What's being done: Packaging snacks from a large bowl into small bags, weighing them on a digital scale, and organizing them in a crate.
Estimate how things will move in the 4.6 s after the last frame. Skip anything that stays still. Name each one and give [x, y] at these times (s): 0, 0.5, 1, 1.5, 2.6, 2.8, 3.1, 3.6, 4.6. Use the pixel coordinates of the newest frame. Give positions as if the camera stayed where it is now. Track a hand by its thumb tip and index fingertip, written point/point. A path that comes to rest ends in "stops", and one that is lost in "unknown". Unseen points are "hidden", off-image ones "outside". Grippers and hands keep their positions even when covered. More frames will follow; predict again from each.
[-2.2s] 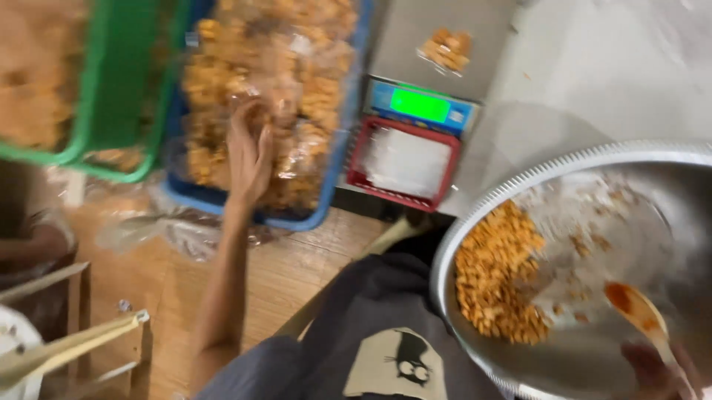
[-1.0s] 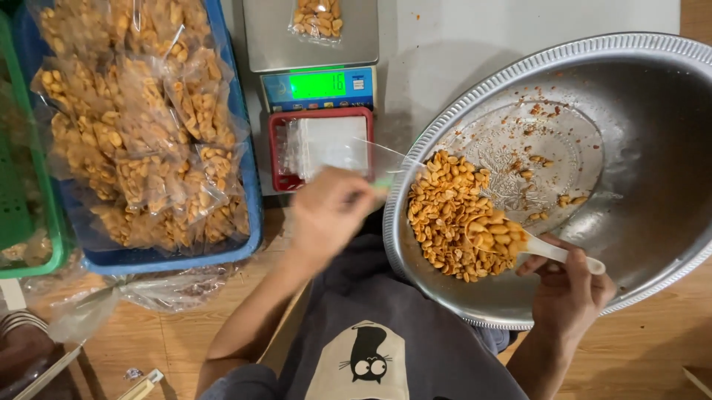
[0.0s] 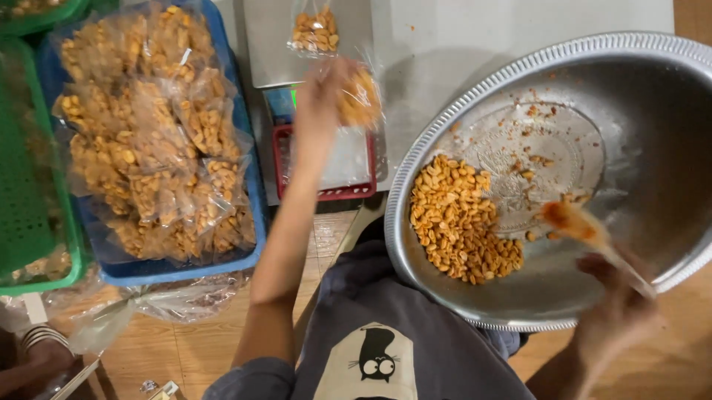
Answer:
white plastic spoon: [595, 239] [499, 226] [534, 232] [585, 218] [499, 223] [500, 220] [520, 234] [496, 249] [524, 243]
small clear snack bag: [315, 31] [288, 11] [358, 106] [465, 199] [69, 182] hidden hidden hidden hidden
small clear snack bag: [358, 98] [328, 28] [328, 28] [328, 28] [58, 187] hidden hidden hidden hidden
small clear snack bag: hidden hidden hidden hidden hidden hidden hidden [340, 155] [394, 186]
left hand: [345, 68]/[361, 68] [305, 4]/outside [374, 119]/[293, 90] [472, 237]/[469, 136] [76, 175]/[51, 183] [164, 187]/[150, 188] [247, 167]/[195, 146] [348, 178]/[348, 174] [387, 208]/[383, 207]
right hand: [623, 266]/[609, 247] [535, 230]/[517, 232] [581, 242]/[557, 233] [622, 287]/[613, 251] [530, 222]/[508, 232] [527, 217]/[509, 224] [536, 256]/[530, 247] [524, 244]/[503, 250] [571, 250]/[542, 248]

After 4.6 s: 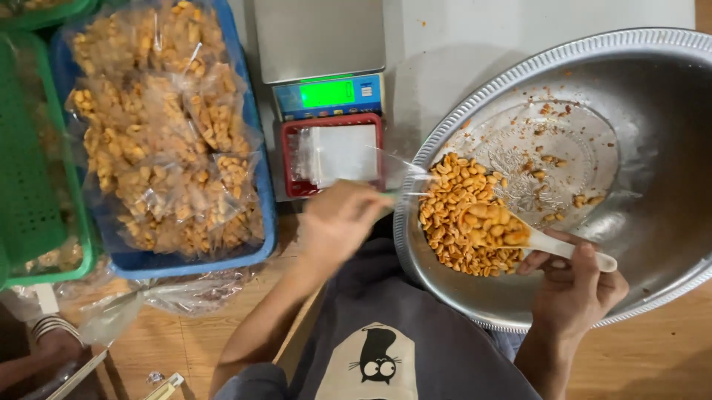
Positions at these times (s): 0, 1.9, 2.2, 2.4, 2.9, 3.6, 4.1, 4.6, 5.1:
white plastic spoon: [530, 239] [587, 245] [571, 253] [592, 262] [653, 252] [607, 215] [603, 224] [599, 236] [499, 229]
small clear snack bag: [398, 180] [334, 19] [334, 19] [334, 19] [334, 19] outside [88, 132] hidden hidden
small clear snack bag: hidden hidden [452, 190] [490, 197] [466, 170] [324, 29] stops
right hand: [577, 246]/[548, 244] [624, 247]/[583, 257] [610, 255]/[571, 250] [630, 278]/[596, 256] [641, 314]/[653, 283] [631, 239]/[624, 215] unknown

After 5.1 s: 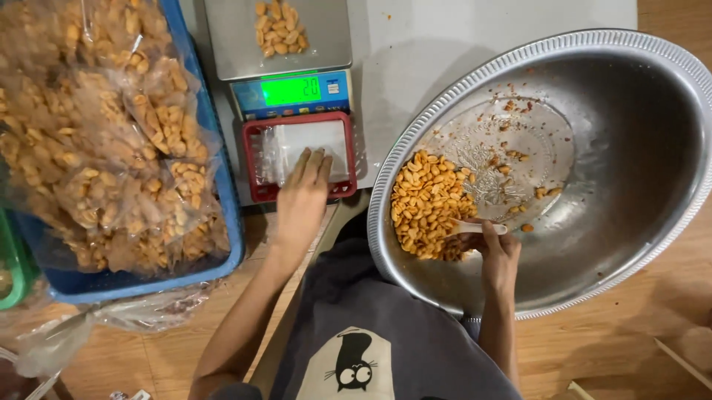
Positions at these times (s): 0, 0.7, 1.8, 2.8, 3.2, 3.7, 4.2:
white plastic spoon: [465, 227] [516, 236] [594, 233] [592, 227] [578, 213] [577, 227] [575, 233]
small clear snack bag: [280, 28] [280, 28] [280, 28] outside outside [451, 145] [482, 182]
small clear snack bag: [311, 150] [361, 172] [457, 186] [296, 26] stops
left hand: [330, 186]/[329, 163] [366, 185]/[359, 189] [455, 214]/[464, 136] outside outside [453, 158]/[439, 51] [481, 184]/[491, 106]
right hand: [489, 225]/[471, 224] [553, 241]/[532, 242] [627, 293]/[621, 266] [632, 260]/[617, 231] [617, 249]/[602, 223] [615, 253]/[602, 230] [610, 258]/[596, 238]

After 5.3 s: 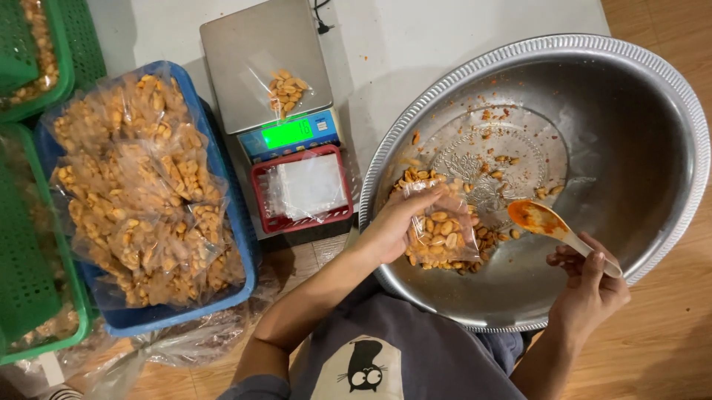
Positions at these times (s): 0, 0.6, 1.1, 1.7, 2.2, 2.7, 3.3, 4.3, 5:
white plastic spoon: [562, 233] [533, 235] [489, 224] [552, 221] [585, 222] [504, 204] [485, 191] [556, 207] [464, 190]
small clear snack bag: [442, 230] [270, 76] [211, 85] [444, 229] [342, 160] [218, 59] [349, 187] [283, 66] [221, 80]
left hand: [441, 191]/[451, 198] [248, 66]/[253, 64] [227, 92]/[151, 101] [447, 258]/[456, 176] [314, 136]/[344, 143] [231, 59]/[193, 44] [385, 208]/[352, 154] [260, 65]/[254, 55] [238, 89]/[127, 92]
right hand: [598, 250]/[580, 235] [560, 240]/[548, 238] [525, 226]/[505, 226] [599, 267]/[582, 245] [630, 274]/[616, 237] [529, 220]/[522, 207] [522, 196]/[502, 198] [600, 236]/[582, 211] [490, 201]/[476, 189]

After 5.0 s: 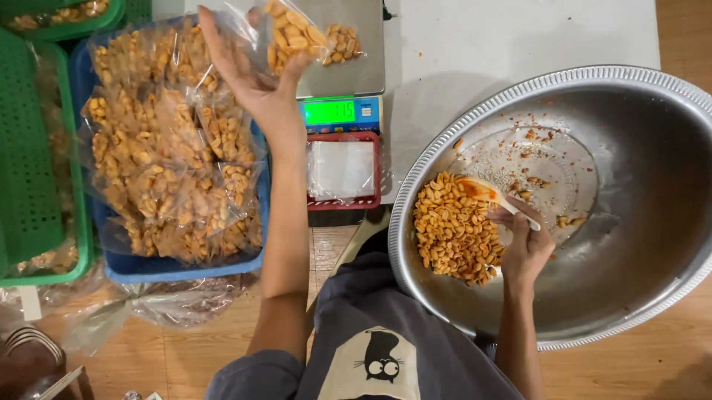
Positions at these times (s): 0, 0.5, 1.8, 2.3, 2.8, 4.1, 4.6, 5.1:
white plastic spoon: [497, 198] [493, 186] hidden hidden [563, 180] [474, 222] [502, 243] [534, 235]
small clear snack bag: [289, 36] [384, 135] outside [49, 158] hidden hidden hidden hidden
small clear snack bag: [340, 44] [340, 44] [351, 29] [47, 159] hidden hidden hidden hidden
left hand: [305, 48]/[199, 24] [414, 156]/[354, 62] outside [112, 175]/[50, 173] [266, 240]/[255, 216] [342, 186]/[344, 168] [322, 190]/[349, 171] [341, 187]/[350, 175]
right hand: [522, 213]/[509, 199] [525, 193]/[506, 183] unknown

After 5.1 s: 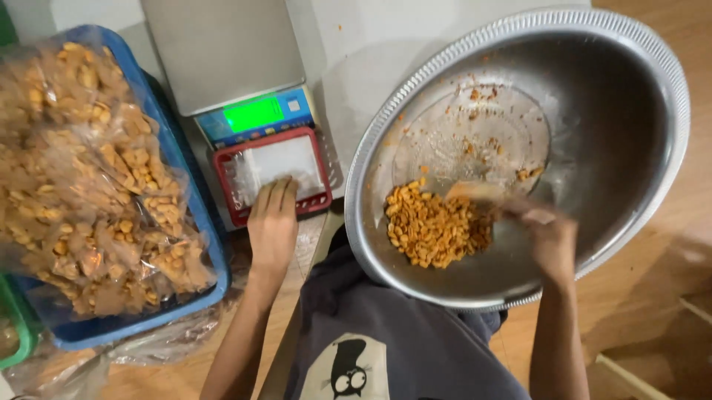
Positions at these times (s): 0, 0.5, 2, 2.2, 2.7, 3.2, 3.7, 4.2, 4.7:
white plastic spoon: [495, 198] [540, 193] [512, 231] [521, 239] [558, 223] [469, 214] [549, 204] [500, 220] [453, 221]
small clear snack bag: [280, 167] [279, 162] [429, 204] [447, 218] [443, 226] [404, 202] [430, 209] [259, 55] [211, 27]
left hand: [286, 195]/[293, 181] [298, 186]/[300, 179] [444, 224]/[441, 213] [452, 229]/[460, 206] [439, 256]/[448, 173] [410, 230]/[388, 132] [424, 241]/[438, 163] [237, 57]/[249, 44] [292, 177]/[294, 170]
right hand: [536, 213]/[523, 217] [553, 225]/[552, 211] [562, 244]/[534, 233] [567, 272]/[541, 242] [602, 282]/[623, 279] [502, 214]/[482, 215] [601, 233]/[571, 213] [528, 240]/[520, 222] [484, 210]/[472, 222]

